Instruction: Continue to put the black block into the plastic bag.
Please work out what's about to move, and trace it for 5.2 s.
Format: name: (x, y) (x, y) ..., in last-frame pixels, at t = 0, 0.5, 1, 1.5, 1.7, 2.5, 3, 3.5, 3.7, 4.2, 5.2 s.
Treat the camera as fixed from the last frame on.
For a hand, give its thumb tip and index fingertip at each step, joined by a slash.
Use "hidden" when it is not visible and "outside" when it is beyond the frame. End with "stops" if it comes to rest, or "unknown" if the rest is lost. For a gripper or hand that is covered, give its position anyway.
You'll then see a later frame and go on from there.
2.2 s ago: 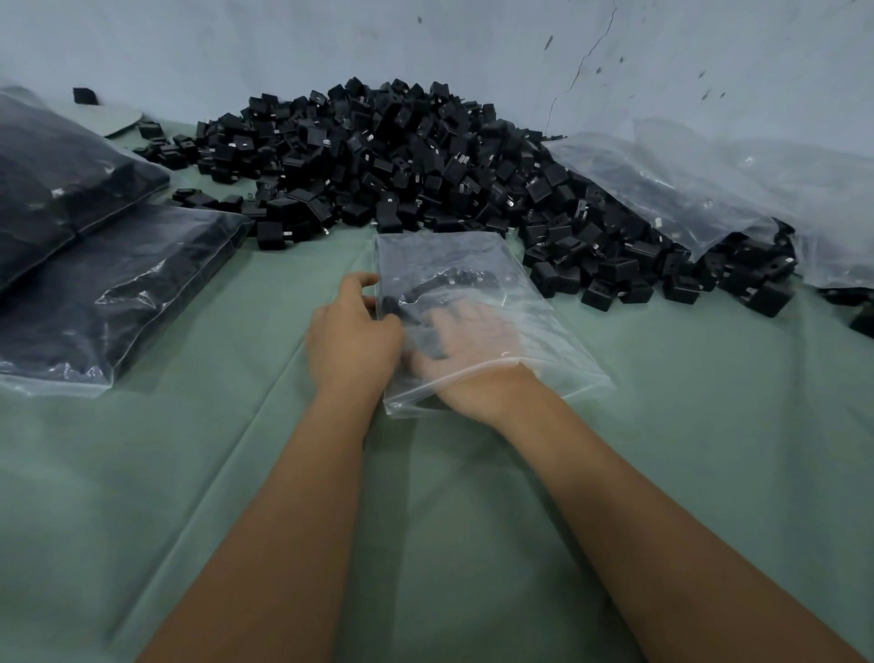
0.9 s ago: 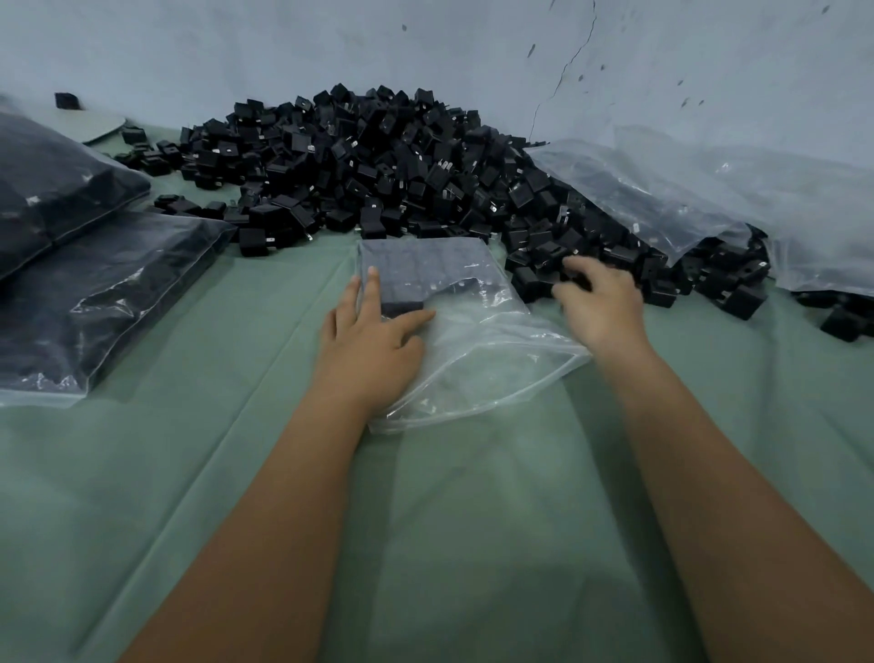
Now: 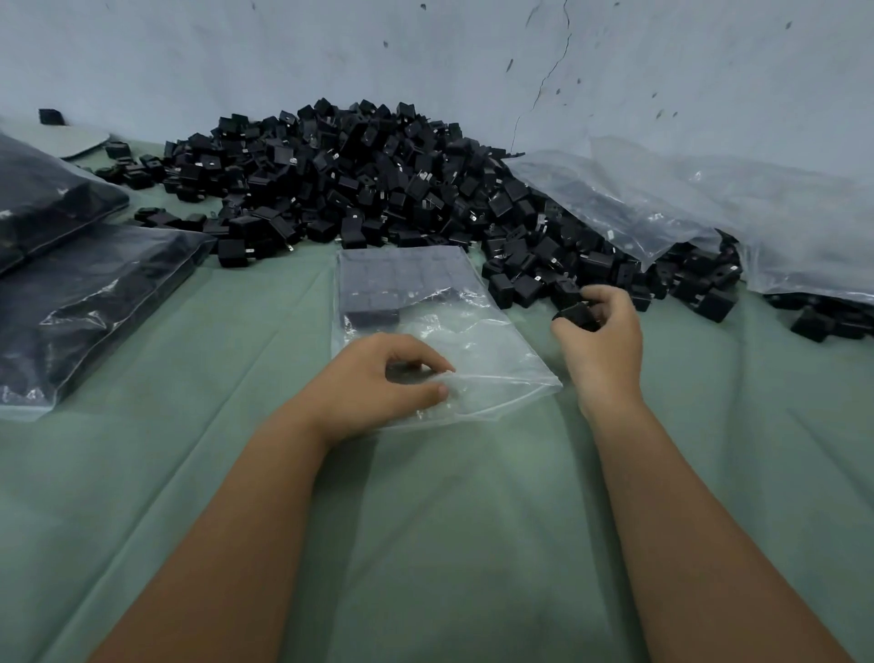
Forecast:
black plug block: (578, 317) (415, 337) (414, 373) (435, 366) (437, 370) (419, 349) (417, 350) hidden hidden hidden hidden
black plug block: hidden hidden hidden hidden hidden hidden hidden hidden (544, 288) (568, 298) (430, 367)
left hand: (447, 388)/(453, 372) (436, 380)/(433, 389) (414, 325)/(418, 322) (323, 273)/(367, 283) (321, 284)/(357, 291) (338, 305)/(358, 292) (369, 308)/(403, 295) (425, 365)/(440, 363) (424, 364)/(441, 363) (457, 366)/(457, 348) (372, 285)/(405, 315)
right hand: (556, 318)/(575, 289) (418, 352)/(413, 297) (406, 382)/(421, 349) (444, 363)/(455, 390) (430, 382)/(456, 400) (431, 357)/(416, 328) (423, 362)/(421, 371) (549, 279)/(531, 249) (521, 306)/(530, 275) (568, 310)/(580, 284) (448, 359)/(449, 367)

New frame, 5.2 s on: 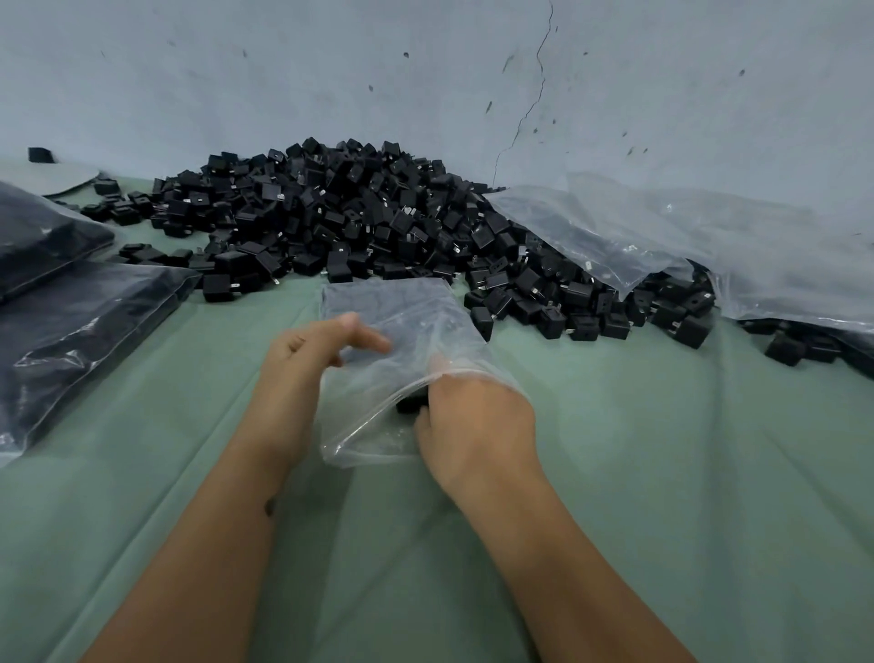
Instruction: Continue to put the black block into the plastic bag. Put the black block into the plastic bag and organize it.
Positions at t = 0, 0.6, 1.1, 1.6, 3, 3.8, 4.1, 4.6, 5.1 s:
black plug block: (481, 323) (481, 323) (481, 323) (481, 323) (481, 323) (481, 323) (490, 327) (533, 334) (412, 407)
left hand: (354, 322)/(387, 350) (315, 325)/(347, 336) (333, 334)/(358, 345) (337, 336)/(363, 345) (347, 331)/(372, 336) (411, 397)/(418, 375) (413, 398)/(421, 375) (446, 407)/(441, 389) (411, 381)/(420, 388)
right hand: (432, 391)/(432, 400) (407, 396)/(404, 399) (406, 385)/(415, 340) (408, 369)/(432, 334) (401, 380)/(414, 356) (472, 335)/(466, 298) (478, 336)/(480, 308) (520, 344)/(535, 311) (417, 418)/(414, 391)

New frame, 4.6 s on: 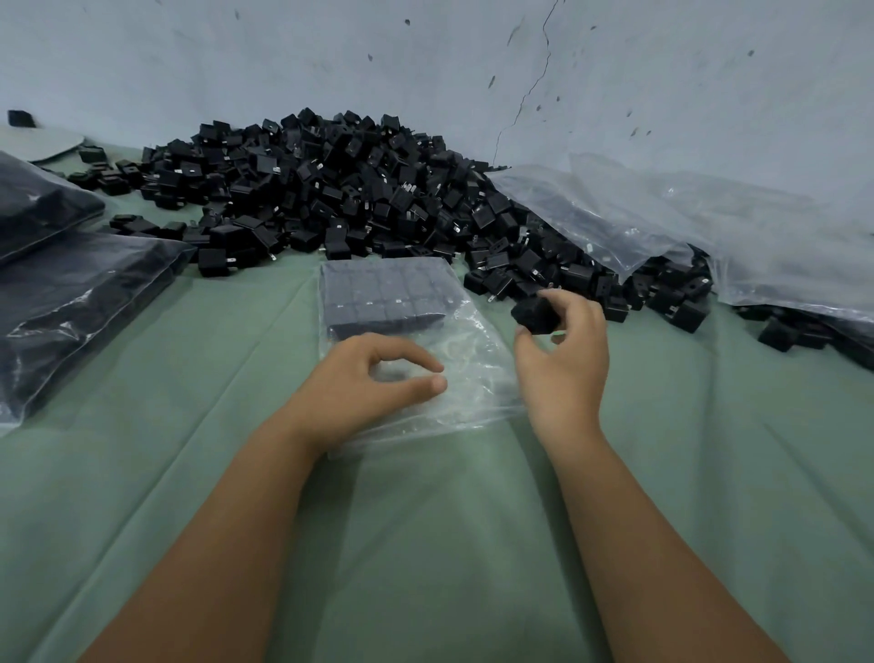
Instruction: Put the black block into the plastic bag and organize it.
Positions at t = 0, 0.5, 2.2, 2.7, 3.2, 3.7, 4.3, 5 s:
black plug block: (535, 314) (414, 385) hidden hidden hidden hidden hidden hidden
left hand: (448, 385)/(443, 367) (413, 359)/(422, 366) (329, 361)/(351, 313) (326, 361)/(356, 320) (321, 356)/(353, 324) (365, 329)/(386, 322) (361, 339)/(382, 339) (431, 359)/(427, 344)
right hand: (521, 325)/(537, 292) (420, 395)/(416, 369) (427, 371)/(433, 388) (426, 367)/(423, 378) (431, 362)/(439, 368) (384, 387)/(410, 418) (431, 348)/(440, 317) (538, 302)/(531, 294)

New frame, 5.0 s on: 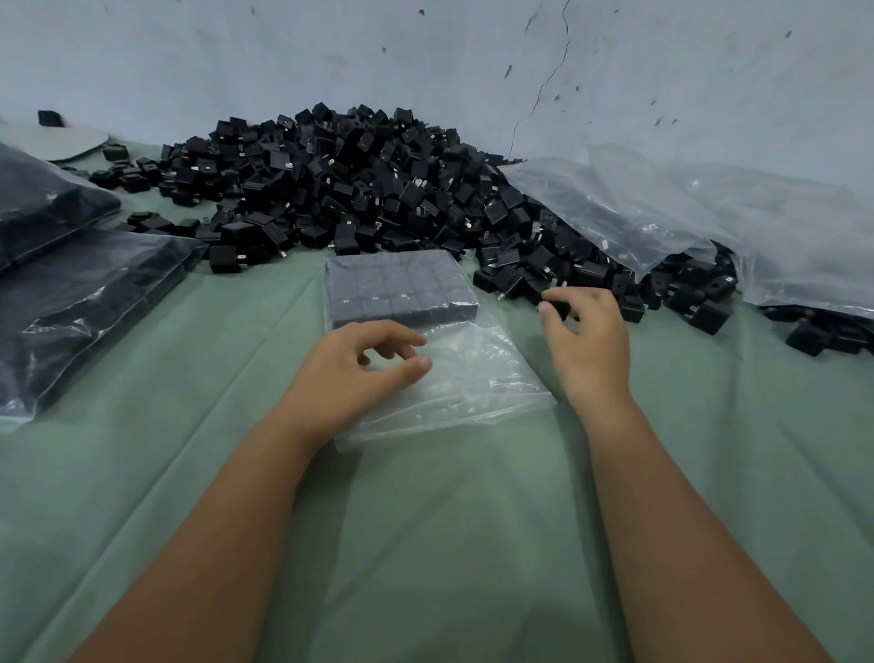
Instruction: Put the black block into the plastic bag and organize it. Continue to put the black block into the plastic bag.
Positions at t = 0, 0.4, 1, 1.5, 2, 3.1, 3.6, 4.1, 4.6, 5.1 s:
clear zip plastic bag: (418, 344) (406, 343) (414, 341) (412, 340) (406, 338) (412, 345) (407, 341) (401, 334) (405, 338) (410, 341)
black plug block: (557, 305) (483, 311) (414, 387) (397, 392) (361, 381) hidden hidden hidden hidden hidden
black plug block: (589, 311) (589, 311) (589, 311) (589, 311) (589, 311) (580, 308) (561, 337) (398, 378) stops
left hand: (432, 361)/(429, 345) (419, 368)/(420, 368) (380, 307)/(402, 329) (310, 344)/(319, 324) (345, 330)/(324, 321) (415, 362)/(412, 348) (410, 356)/(412, 364) (383, 334)/(392, 336) (298, 322)/(312, 318) (322, 331)/(327, 317)
right hand: (547, 302)/(540, 293) (476, 330)/(480, 287) (406, 390)/(414, 369) (383, 399)/(385, 408) (358, 381)/(360, 383) (566, 307)/(589, 302) (558, 328)/(569, 325) (396, 381)/(396, 361) (402, 373)/(405, 393) (385, 389)/(378, 335)

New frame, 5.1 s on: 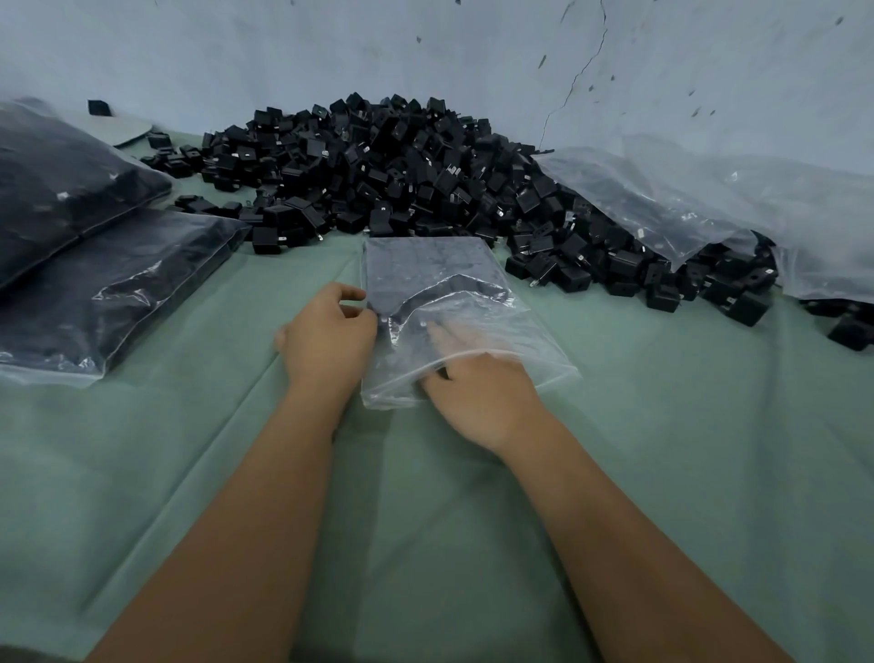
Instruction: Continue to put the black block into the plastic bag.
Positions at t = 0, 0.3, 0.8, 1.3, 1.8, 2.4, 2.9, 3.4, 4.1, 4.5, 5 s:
black plug block: hidden hidden hidden (601, 275) (594, 296) (484, 336) (414, 370) (450, 352) (391, 322) (391, 322) hidden
left hand: (364, 308)/(369, 295) (370, 295)/(377, 282) (420, 330)/(436, 326) (407, 319)/(433, 320) (412, 317)/(434, 321) (463, 351)/(466, 342) (441, 304)/(443, 311) (454, 309)/(457, 306) (344, 280)/(373, 273) (361, 273)/(386, 269) (445, 345)/(450, 348)
right hand: (423, 365)/(416, 314) (415, 360)/(408, 318) (619, 250)/(598, 262) (585, 294)/(614, 277) (578, 311)/(599, 282) (490, 306)/(488, 328) (461, 336)/(461, 333) (432, 353)/(451, 323) (444, 353)/(466, 383) (436, 357)/(432, 347) (521, 309)/(499, 325)

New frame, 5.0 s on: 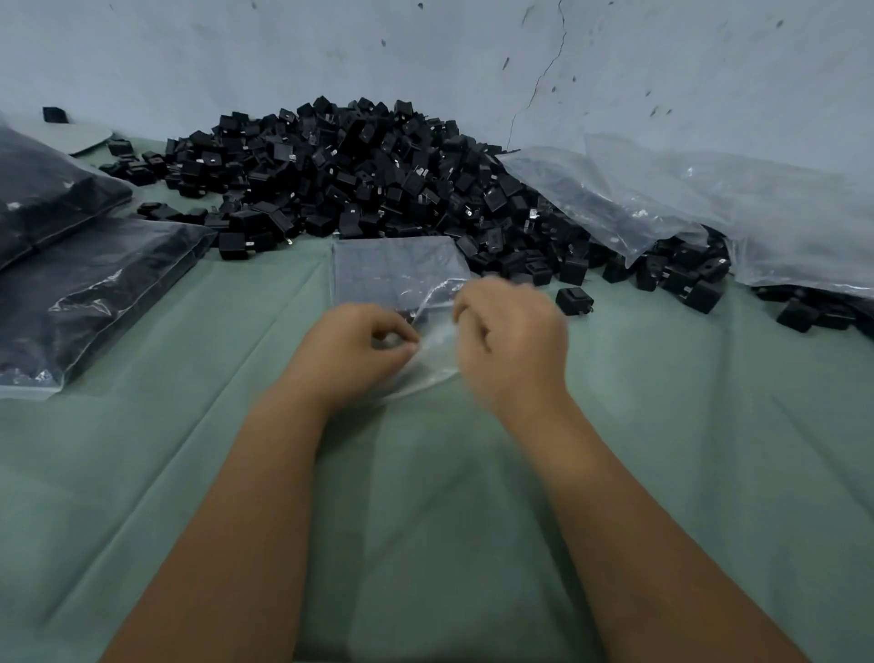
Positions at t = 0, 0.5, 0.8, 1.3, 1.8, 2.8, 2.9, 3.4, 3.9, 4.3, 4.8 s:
black plug block: (575, 301) (553, 312) (558, 316) (466, 287) (463, 303) (457, 331) (458, 331) (450, 323) hidden hidden hidden
black plug block: hidden (519, 286) (519, 286) (519, 286) (519, 286) (519, 286) (519, 286) (519, 286) (519, 286) (510, 287) (500, 288)
left hand: (413, 343)/(419, 345) (456, 390)/(457, 335) (439, 362)/(444, 350) (430, 343)/(427, 361) (403, 307)/(408, 327) (318, 267)/(358, 283) (325, 270)/(361, 284) (337, 276)/(370, 291) (423, 329)/(441, 339) (434, 361)/(448, 360) (465, 388)/(456, 360)
right hand: (480, 304)/(461, 320) (536, 316)/(553, 296) (552, 322)/(573, 304) (474, 308)/(462, 257) (436, 380)/(419, 361) (435, 342)/(451, 372) (437, 343)/(450, 378) (435, 346)/(424, 313) (418, 351)/(424, 352) (498, 269)/(495, 238) (493, 298)/(506, 273)

